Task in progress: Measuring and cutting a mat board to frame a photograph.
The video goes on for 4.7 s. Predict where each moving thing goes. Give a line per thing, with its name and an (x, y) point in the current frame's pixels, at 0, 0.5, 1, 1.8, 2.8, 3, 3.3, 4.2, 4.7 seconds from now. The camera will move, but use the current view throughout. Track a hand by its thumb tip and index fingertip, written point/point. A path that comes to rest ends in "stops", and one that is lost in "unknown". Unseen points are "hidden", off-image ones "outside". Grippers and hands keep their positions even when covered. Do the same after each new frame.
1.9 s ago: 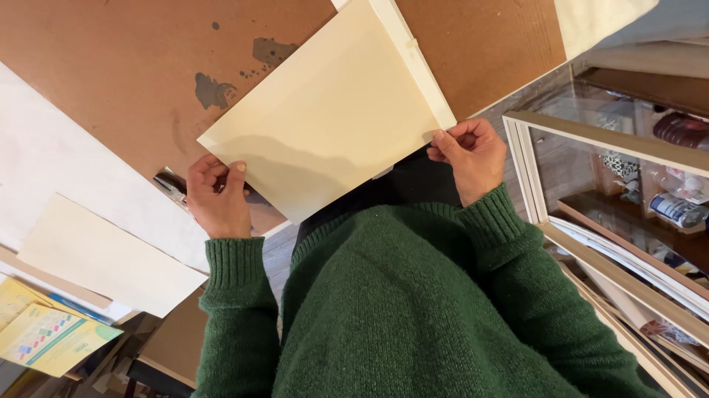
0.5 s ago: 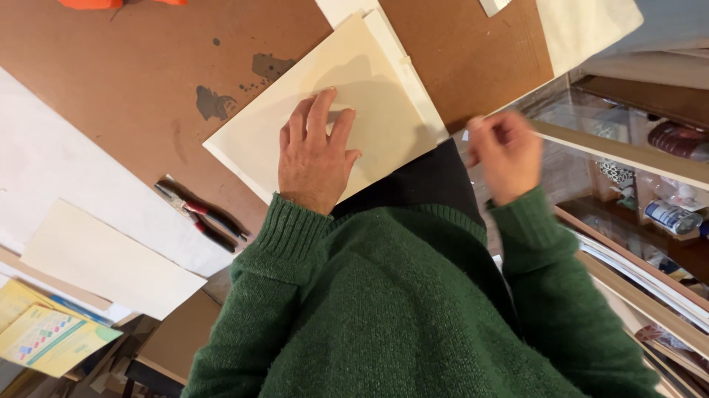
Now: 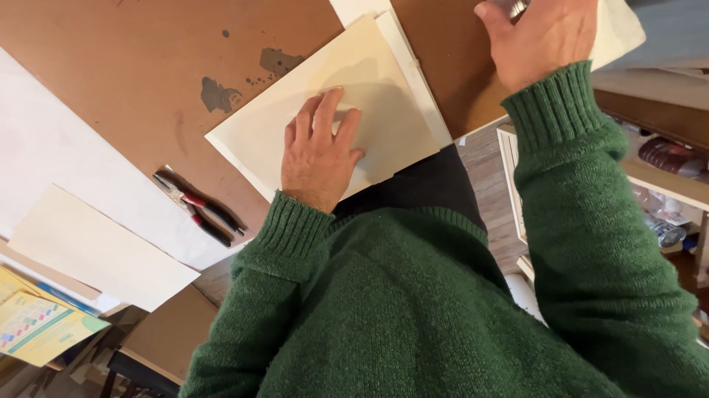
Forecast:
long metal ruler: (517, 9) (496, 17) (395, 81) (369, 81) (362, 46) (361, 42) (359, 37) (349, 24) (346, 20)
left hand: (359, 156)/(355, 114) (357, 155)/(354, 115) (361, 153)/(356, 113) (368, 137)/(371, 92) (391, 95)/(387, 59) (393, 96)/(387, 55) (393, 95)/(389, 53) stops
right hand: (491, 13)/outside (497, 2)/(502, 6) (435, 158)/(443, 144) (435, 160)/(444, 149) (447, 152)/(454, 149) (448, 149)/(454, 147) (450, 149)/(456, 147) (453, 143)/(457, 141) (452, 142)/(457, 140)

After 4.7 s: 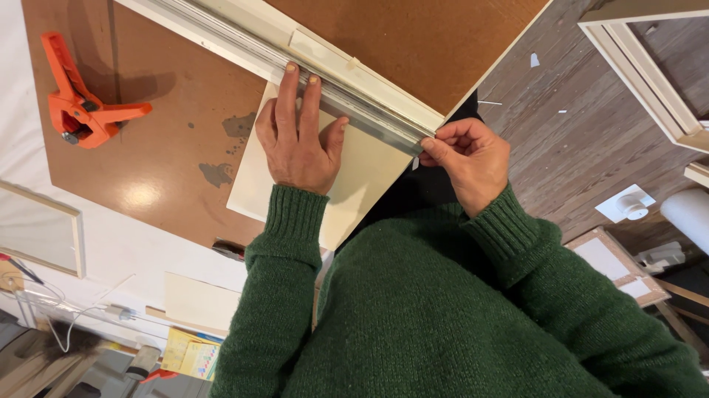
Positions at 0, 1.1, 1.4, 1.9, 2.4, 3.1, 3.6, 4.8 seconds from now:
long metal ruler: (280, 61) (287, 68) (286, 68) (287, 68) (291, 67) (285, 61) (260, 45) (264, 39)
left hand: (340, 111)/(312, 80) (339, 113)/(310, 78) (340, 113)/(310, 77) (339, 112)/(310, 76) (341, 112)/(313, 77) (341, 109)/(311, 73) (344, 100)/(312, 66) (350, 101)/(313, 64)
right hand: (430, 140)/(437, 136) (429, 140)/(437, 137) (428, 140)/(436, 137) (428, 140)/(434, 138) (429, 141)/(435, 139) (431, 140)/(442, 134) (434, 135)/(443, 128) (437, 136)/(447, 126)

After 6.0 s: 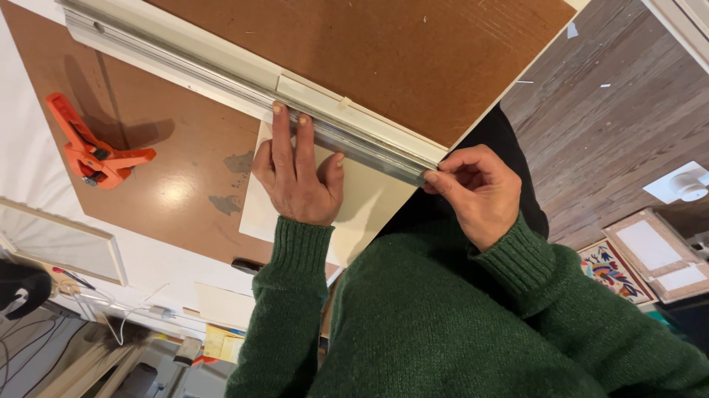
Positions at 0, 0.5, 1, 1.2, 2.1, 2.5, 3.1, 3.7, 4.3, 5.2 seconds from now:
left hand: (336, 151)/(301, 117) (334, 153)/(297, 118) (334, 154)/(298, 119) (333, 153)/(298, 118) (254, 128)/(244, 91) (200, 105)/(220, 60) (198, 92)/(211, 60) (192, 91)/(207, 62) (189, 90)/(205, 61) (185, 90)/(203, 60)

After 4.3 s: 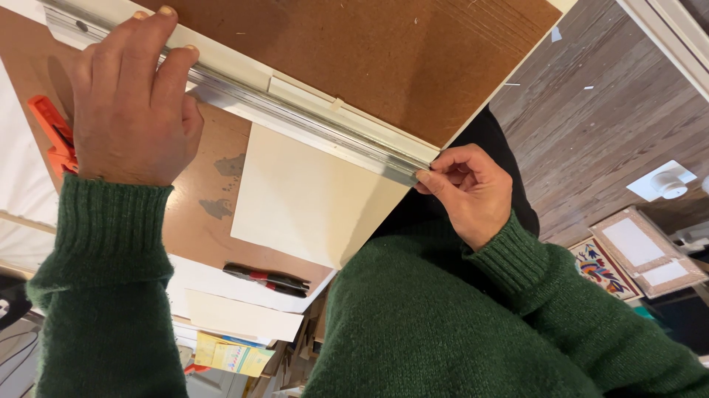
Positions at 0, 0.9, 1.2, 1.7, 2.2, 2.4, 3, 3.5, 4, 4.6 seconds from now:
long metal ruler: (238, 99) (236, 99) (236, 99) (238, 98) (223, 110) (218, 101) (281, 119) stops
orange spring clamp: (58, 144) (58, 144) (58, 144) (58, 144) (58, 144) (58, 144) (58, 144) (119, 165) (506, 240) (446, 199)
left hand: (161, 97)/(176, 65) (157, 97)/(173, 64) (156, 97)/(174, 64) (166, 99)/(179, 63) (276, 150)/(266, 130) (283, 147)/(273, 124) (314, 154)/(284, 119) (326, 149)/(304, 115) (340, 160)/(287, 115) (343, 159)/(286, 114)
right hand: (426, 176)/(435, 166) (425, 176)/(435, 167) (427, 176)/(436, 167) (427, 177)/(436, 167) (415, 176)/(424, 167) (414, 172)/(423, 164) (167, 169)/(111, 135) (98, 155)/(117, 131) (499, 268)/(496, 227) (441, 220)/(459, 196)

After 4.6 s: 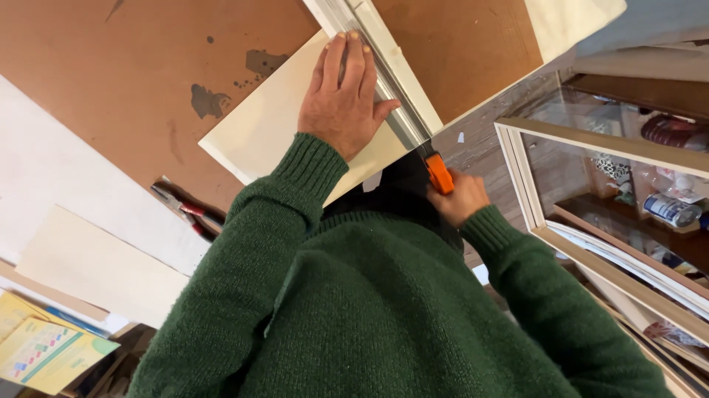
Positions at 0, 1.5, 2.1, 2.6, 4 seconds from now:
orange spring clamp: (438, 172) (392, 157) stops
yellow and black utility knife: hidden hidden (434, 166) (180, 254) (203, 252)
red and black pliers: (191, 210) (191, 210) (191, 210) (191, 210) (336, 233)
left hand: (398, 102)/(361, 48) (395, 110)/(334, 22) (265, 154)/(196, 133) (185, 258)/(189, 245) (202, 264)/(217, 254)
right hand: (430, 191)/(440, 176) outside (442, 145)/(424, 148) (204, 222)/(216, 211) (340, 223)/(315, 200)

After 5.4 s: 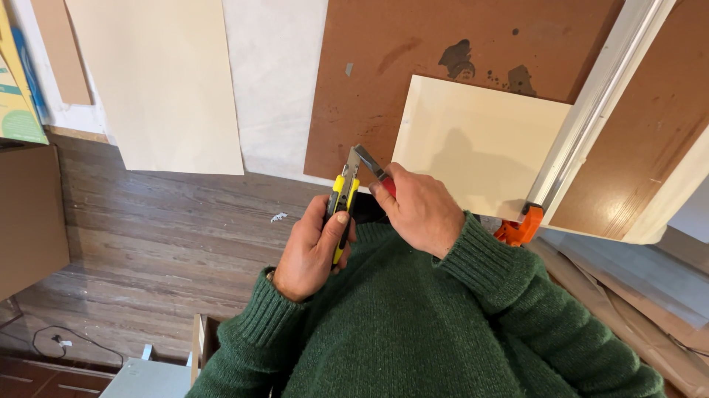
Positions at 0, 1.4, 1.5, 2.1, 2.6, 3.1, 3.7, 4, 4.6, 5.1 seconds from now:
yellow and black utility knife: (343, 200) (331, 208) (327, 212) (329, 219) (334, 214) (349, 209) (520, 222) (585, 276) (614, 258) (639, 227)
red and black pliers: (380, 177) (355, 140) (358, 153) (436, 19) outside outside outside stops
left hand: (343, 215)/(347, 208) (329, 221)/(338, 211) (325, 222)/(334, 210) (327, 233)/(337, 221) (333, 226)/(340, 219) (350, 220)/(358, 210) (518, 229)/(500, 226) (554, 197)/(560, 179) (536, 185)/(573, 119) (552, 195)/(593, 125)
right hand: (374, 185)/(391, 183) (354, 157)/(345, 152) (359, 172)/(344, 168) (420, 26)/(446, 2) outside outside (522, 233)/(505, 209) (609, 274)/(589, 254) (613, 264)/(608, 249) (625, 241)/(665, 216)

